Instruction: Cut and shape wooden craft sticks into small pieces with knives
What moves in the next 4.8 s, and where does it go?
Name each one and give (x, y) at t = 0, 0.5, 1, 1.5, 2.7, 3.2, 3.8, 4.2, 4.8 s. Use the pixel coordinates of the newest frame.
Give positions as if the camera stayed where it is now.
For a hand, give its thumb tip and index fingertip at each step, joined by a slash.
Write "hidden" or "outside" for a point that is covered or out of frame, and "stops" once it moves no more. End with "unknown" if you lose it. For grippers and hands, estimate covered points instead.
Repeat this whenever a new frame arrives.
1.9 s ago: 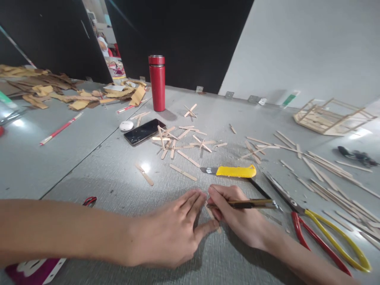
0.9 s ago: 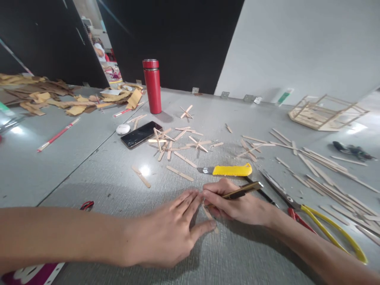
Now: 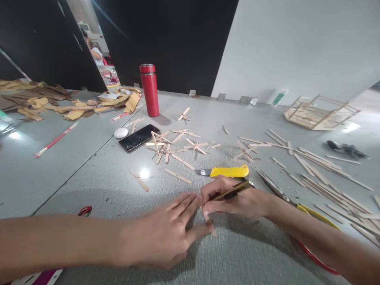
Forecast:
slim gold and black craft knife: (229, 194) (221, 188) (213, 188) (202, 179) (211, 184) (207, 183) (219, 179) (256, 204) (240, 205)
wooden craft stick: (209, 222) (200, 219) (199, 219) (198, 219) (195, 216) (196, 217) (198, 214) (187, 195) (198, 212)
left hand: (188, 246)/(212, 224) (184, 232)/(207, 228) (185, 231)/(206, 227) (183, 228)/(205, 227) (184, 241)/(195, 228) (183, 238)/(195, 228) (184, 244)/(195, 229) (179, 224)/(193, 216) (184, 228)/(204, 213)
right hand: (202, 210)/(210, 219) (195, 196)/(203, 207) (197, 201)/(200, 210) (194, 194)/(198, 204) (196, 193)/(205, 212) (197, 194)/(207, 211) (201, 188)/(212, 208) (218, 183)/(218, 189) (206, 186)/(211, 208)

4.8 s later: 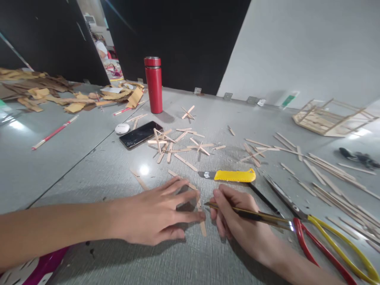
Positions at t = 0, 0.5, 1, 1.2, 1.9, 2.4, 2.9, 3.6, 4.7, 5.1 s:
slim gold and black craft knife: (248, 215) (241, 220) (238, 227) (238, 234) (241, 215) (239, 237) (226, 211) (207, 214) stops
left hand: (185, 235)/(207, 220) (193, 259)/(213, 223) (193, 243)/(209, 218) (190, 242)/(208, 216) (188, 241)/(212, 221) (196, 257)/(221, 222) (193, 252)/(215, 225) (200, 258)/(217, 220) (192, 257)/(208, 219) (191, 255)/(211, 221)
right hand: (211, 191)/(215, 215) (206, 193)/(214, 218) (205, 196)/(215, 219) (204, 200)/(214, 221) (204, 203)/(218, 224) (240, 220)/(207, 213) (229, 221)/(219, 209) (243, 253)/(207, 209) (229, 242)/(207, 215) (238, 244)/(210, 212)

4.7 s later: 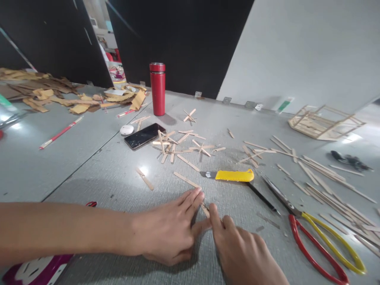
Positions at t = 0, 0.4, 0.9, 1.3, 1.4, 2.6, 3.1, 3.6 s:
slim gold and black craft knife: (207, 209) (209, 209) (212, 203) (211, 206) (212, 205) (251, 217) stops
wooden craft stick: (207, 215) (210, 217) (210, 218) (210, 218) (210, 217) (208, 189) (216, 191) (259, 240)
scissors with red and yellow handles: (302, 220) (302, 220) (302, 220) (302, 220) (302, 220) (301, 214) (308, 223) (325, 245)
left hand: (196, 250)/(210, 215) (195, 248)/(214, 217) (194, 243)/(215, 221) (194, 242)/(215, 221) (193, 242)/(215, 221) (201, 190)/(198, 197) (216, 194)/(205, 194) (257, 235)/(241, 236)
right hand: (230, 237)/(209, 212) (238, 238)/(212, 209) (234, 208)/(224, 215) (228, 203)/(223, 211) (233, 207)/(225, 215) (307, 216)/(287, 222) unknown

